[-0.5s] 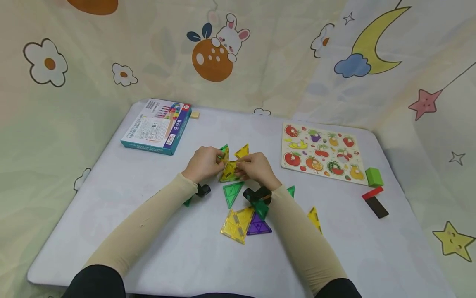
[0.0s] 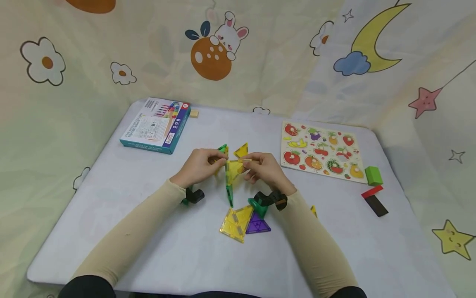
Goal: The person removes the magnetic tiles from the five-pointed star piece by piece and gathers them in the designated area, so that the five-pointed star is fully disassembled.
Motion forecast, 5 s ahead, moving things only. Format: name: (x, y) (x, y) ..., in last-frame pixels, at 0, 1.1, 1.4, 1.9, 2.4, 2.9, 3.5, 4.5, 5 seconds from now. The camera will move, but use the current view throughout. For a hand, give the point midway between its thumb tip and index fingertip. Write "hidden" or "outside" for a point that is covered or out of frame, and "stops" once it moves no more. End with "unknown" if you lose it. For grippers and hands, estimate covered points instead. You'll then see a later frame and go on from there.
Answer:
yellow triangular magnetic tile: (236, 171) (241, 180) (239, 182) (245, 173) (245, 173) (245, 173) hidden hidden hidden
light green triangular magnetic tile: (228, 174) (211, 184) (210, 184) (213, 181) (205, 180) (205, 205) stops
tall dark green triangular magnetic tile: (230, 195) (218, 197) (216, 197) (218, 194) (229, 193) (237, 193) stops
small green triangular magnetic tile: (222, 149) (222, 149) (222, 149) (222, 149) (222, 149) (222, 149) (219, 153) (210, 162) (208, 162)
yellow triangular magnetic tile: hidden (214, 164) (214, 164) (214, 164) (214, 164) (214, 164) (216, 166) (215, 178) (214, 179)
yellow triangular magnetic tile: hidden (224, 158) (224, 158) (224, 158) (224, 158) (224, 158) (224, 159) (226, 152) (215, 151)
left hand: (228, 162) (213, 177) (211, 177) (210, 172) (205, 173) (210, 195) (219, 158) (212, 174) (210, 172)
right hand: (243, 162) (249, 172) (241, 174) (222, 193) (234, 195) (240, 196) (234, 181) (231, 159) (225, 159)

